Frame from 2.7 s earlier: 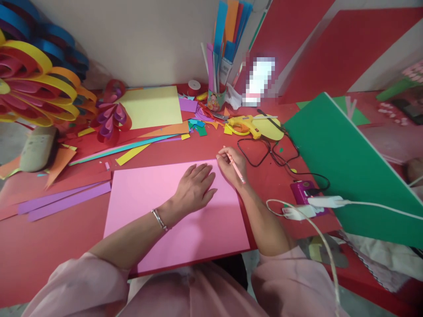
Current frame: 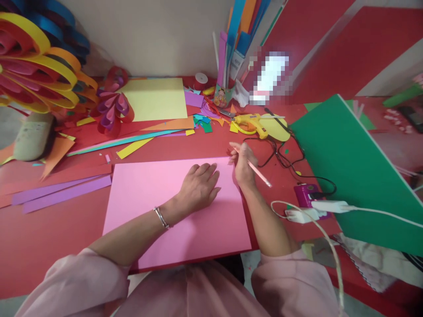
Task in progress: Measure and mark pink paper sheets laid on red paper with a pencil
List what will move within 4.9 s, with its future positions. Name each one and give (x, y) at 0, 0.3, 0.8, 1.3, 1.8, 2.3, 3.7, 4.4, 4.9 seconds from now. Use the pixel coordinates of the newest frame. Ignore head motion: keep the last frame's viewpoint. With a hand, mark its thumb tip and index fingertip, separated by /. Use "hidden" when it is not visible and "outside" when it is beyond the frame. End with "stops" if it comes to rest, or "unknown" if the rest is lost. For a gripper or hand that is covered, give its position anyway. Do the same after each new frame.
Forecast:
pink pencil: (252, 166) (242, 163) (237, 160) (236, 159) (236, 159) (236, 158) (236, 159) (244, 159) (243, 158)
right hand: (242, 144)/(229, 144) (219, 151)/(218, 153) (214, 154)/(216, 161) (213, 155)/(215, 162) (213, 155)/(214, 161) (213, 154)/(215, 161) (213, 154)/(214, 161) (227, 145)/(221, 150) (228, 145)/(221, 151)

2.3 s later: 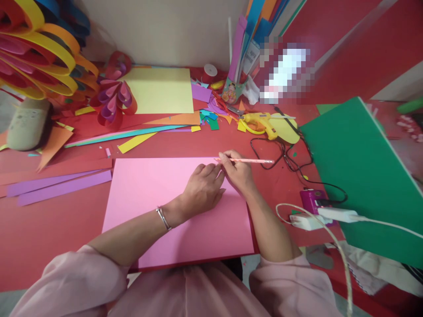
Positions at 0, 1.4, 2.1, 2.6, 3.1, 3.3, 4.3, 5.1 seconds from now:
pink pencil: (244, 159) (244, 160) (253, 161) (252, 160) (251, 160) (252, 161) (269, 164) (267, 163)
left hand: (223, 188)/(225, 172) (223, 188)/(225, 173) (224, 188)/(225, 175) (223, 190)/(224, 172) (220, 207)/(227, 182) (219, 205)/(223, 183) (214, 192)/(214, 175) (214, 192)/(215, 176)
right hand: (220, 154)/(221, 161) (220, 154)/(220, 161) (237, 146)/(228, 150) (237, 146)/(228, 150) (235, 147)/(227, 150) (237, 146)/(228, 150) (262, 144)/(250, 145) (258, 142)/(247, 145)

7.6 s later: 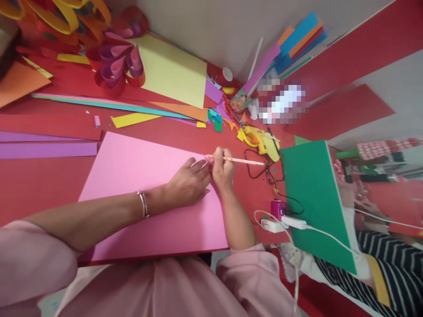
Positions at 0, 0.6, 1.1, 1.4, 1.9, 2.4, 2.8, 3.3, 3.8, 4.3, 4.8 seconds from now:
pink pencil: (235, 159) (236, 157) (234, 156) (235, 155) (234, 155) (234, 156) (242, 154) (246, 155) stops
left hand: (207, 188)/(209, 174) (208, 188)/(210, 173) (208, 187)/(210, 173) (208, 187)/(211, 173) (208, 187)/(211, 172) (209, 187)/(211, 173) (208, 187)/(210, 174) (206, 191)/(209, 173) (197, 191)/(202, 174) stops
right hand: (219, 147)/(215, 157) (218, 147)/(215, 157) (217, 147)/(214, 157) (217, 146)/(214, 157) (217, 146)/(214, 157) (217, 146)/(215, 157) (230, 143)/(222, 154) (239, 142)/(228, 153) (237, 142)/(227, 153) stops

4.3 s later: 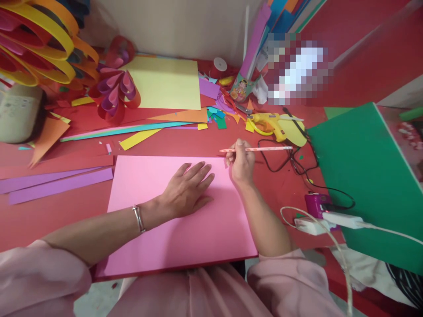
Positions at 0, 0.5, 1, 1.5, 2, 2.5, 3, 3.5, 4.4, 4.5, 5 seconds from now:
pink pencil: (256, 149) (256, 149) (255, 149) (255, 149) (255, 149) (249, 156) (237, 149) (230, 150) stops
right hand: (241, 138)/(233, 152) (239, 138)/(233, 152) (240, 137)/(233, 151) (239, 137)/(232, 151) (239, 138)/(232, 152) (228, 145)/(224, 153) (212, 145)/(212, 155) (207, 147)/(208, 157) stops

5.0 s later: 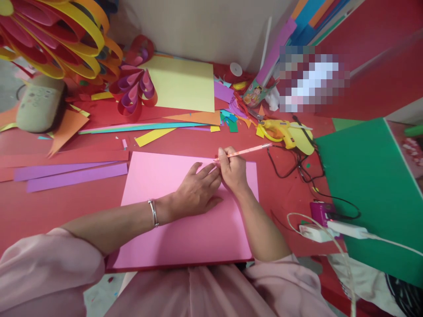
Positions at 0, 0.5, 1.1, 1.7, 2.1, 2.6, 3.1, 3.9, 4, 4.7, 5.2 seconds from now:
pink pencil: (242, 152) (252, 151) (251, 151) (252, 150) (252, 151) (252, 150) (252, 150) (252, 150) (251, 150) (248, 152) (235, 154)
left hand: (220, 197)/(223, 178) (220, 196)/(222, 178) (217, 193)/(215, 178) (216, 194)/(217, 177) stops
right hand: (220, 149)/(220, 159) (231, 144)/(227, 156) (230, 144)/(226, 155) (229, 145)/(225, 155) (229, 144)/(225, 155) (230, 145)/(225, 155) (229, 144)/(225, 155) (229, 145)/(225, 156) (228, 145)/(225, 156) (225, 145)/(221, 153) (208, 153)/(210, 160)

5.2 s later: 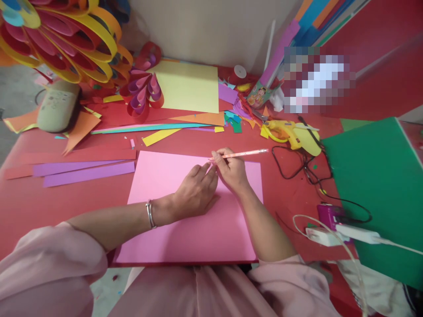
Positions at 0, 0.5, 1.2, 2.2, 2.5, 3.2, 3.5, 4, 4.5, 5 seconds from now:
pink pencil: (239, 154) (239, 154) (239, 154) (239, 159) (238, 157) (243, 159) (244, 161) stops
left hand: (217, 194)/(219, 175) (217, 195)/(218, 175) (217, 194)/(217, 174) (216, 193)/(217, 175) (219, 198)/(216, 174) (206, 193)/(209, 176) stops
right hand: (213, 153)/(214, 160) (213, 152)/(214, 160) (213, 152)/(214, 159) (219, 148)/(215, 153) stops

